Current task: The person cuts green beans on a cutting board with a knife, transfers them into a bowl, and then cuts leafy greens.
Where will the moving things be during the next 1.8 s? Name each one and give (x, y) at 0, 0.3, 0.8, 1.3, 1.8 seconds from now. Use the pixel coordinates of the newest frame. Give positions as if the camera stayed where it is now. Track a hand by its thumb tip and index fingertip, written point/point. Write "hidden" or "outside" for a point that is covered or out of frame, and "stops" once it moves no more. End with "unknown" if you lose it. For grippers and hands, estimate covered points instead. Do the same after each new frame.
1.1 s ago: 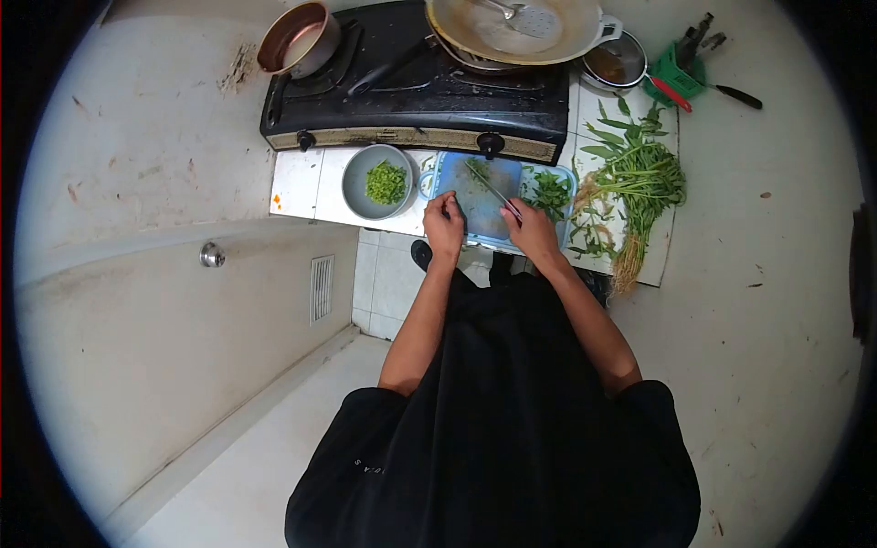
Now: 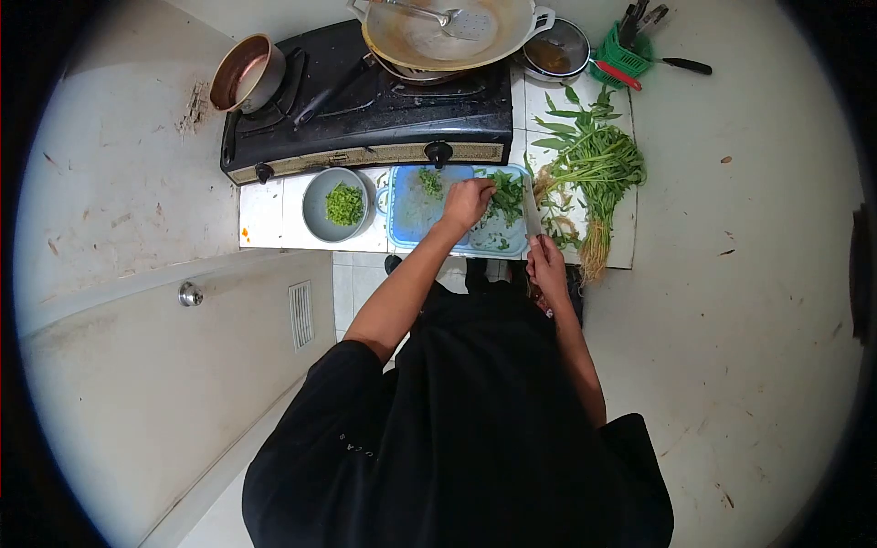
kitchen knife: (533, 222) (528, 221) (528, 214) (515, 205) (509, 211)
small sprig of leafy greens: (496, 190) (492, 191) (473, 197) (426, 213) (428, 211)
left hand: (493, 186)/(491, 181) (487, 185)/(488, 181) (464, 193)/(466, 195) (418, 212)/(415, 211) (428, 215)/(424, 206)
right hand: (532, 235)/(528, 244) (527, 235)/(523, 244) (527, 231)/(524, 238) (516, 221)/(515, 230) (512, 227)/(510, 238)

